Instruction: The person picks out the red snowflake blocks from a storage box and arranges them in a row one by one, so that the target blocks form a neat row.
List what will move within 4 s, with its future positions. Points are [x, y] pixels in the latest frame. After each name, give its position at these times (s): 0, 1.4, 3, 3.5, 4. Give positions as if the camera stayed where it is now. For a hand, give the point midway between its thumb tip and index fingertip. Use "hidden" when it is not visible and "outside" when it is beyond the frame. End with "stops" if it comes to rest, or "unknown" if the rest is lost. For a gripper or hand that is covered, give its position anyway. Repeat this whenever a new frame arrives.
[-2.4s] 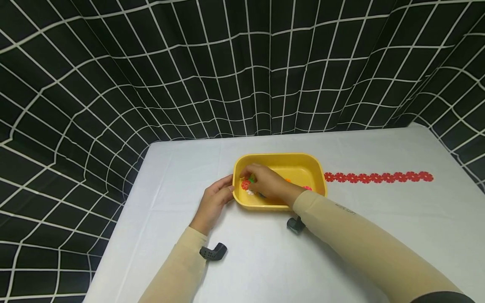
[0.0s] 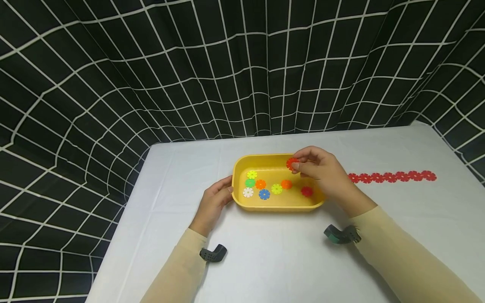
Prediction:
red snowflake block: [293, 164] [385, 158] [443, 174] stops
right hand: [298, 161] [391, 155] [461, 168] unknown

